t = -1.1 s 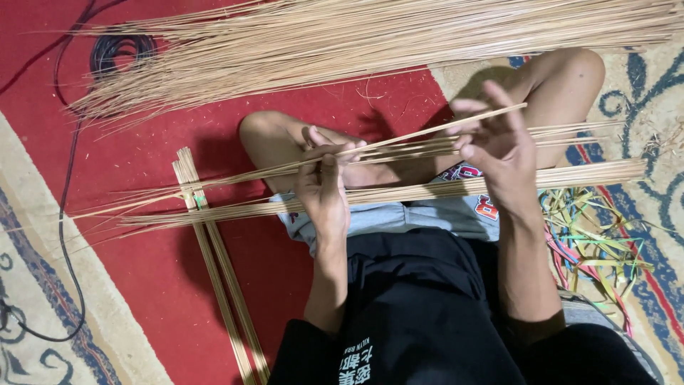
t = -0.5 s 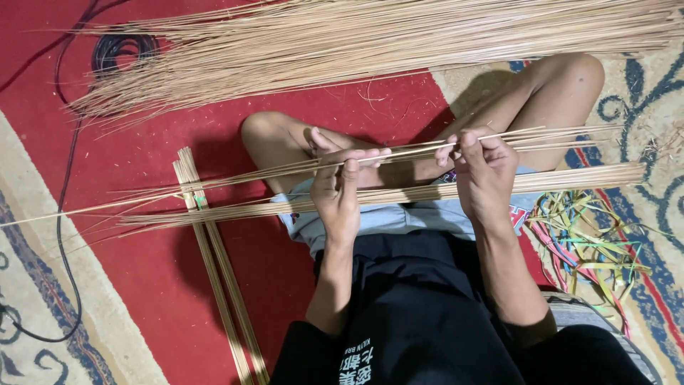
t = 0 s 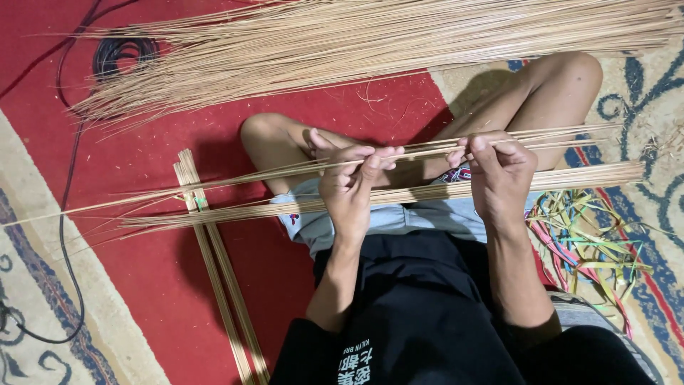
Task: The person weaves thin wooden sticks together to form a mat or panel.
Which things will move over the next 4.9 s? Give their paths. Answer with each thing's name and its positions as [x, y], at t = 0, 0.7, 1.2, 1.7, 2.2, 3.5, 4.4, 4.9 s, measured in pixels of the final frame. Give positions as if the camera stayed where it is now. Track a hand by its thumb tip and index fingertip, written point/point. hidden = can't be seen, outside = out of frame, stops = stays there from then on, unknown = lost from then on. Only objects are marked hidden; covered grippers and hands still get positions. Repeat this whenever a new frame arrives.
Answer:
single thin wooden stick: [278, 173] [293, 169] [292, 170] [287, 134] [286, 158] [275, 133] [257, 169] [254, 189]
left hand: [374, 154]/[373, 149] [399, 162]/[392, 158] [399, 162]/[405, 154] [338, 163]/[353, 167] [353, 148]/[357, 146] [352, 151]/[335, 117] [362, 155]/[389, 154] [371, 157]/[395, 156]
right hand: [474, 138]/[472, 145] [475, 141]/[473, 145] [489, 136]/[485, 143] [532, 126]/[523, 131] [542, 122]/[529, 128] [525, 120]/[512, 125] [452, 159]/[458, 143] [458, 150]/[456, 149]

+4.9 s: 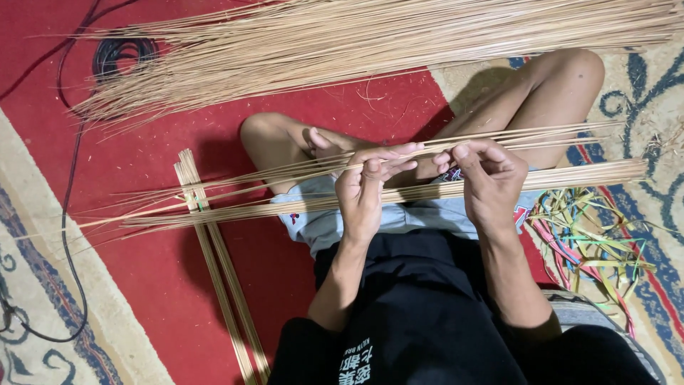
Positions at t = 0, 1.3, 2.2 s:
right hand: [457, 148]/[455, 147] [434, 160]/[430, 151] [414, 209]/[416, 217]

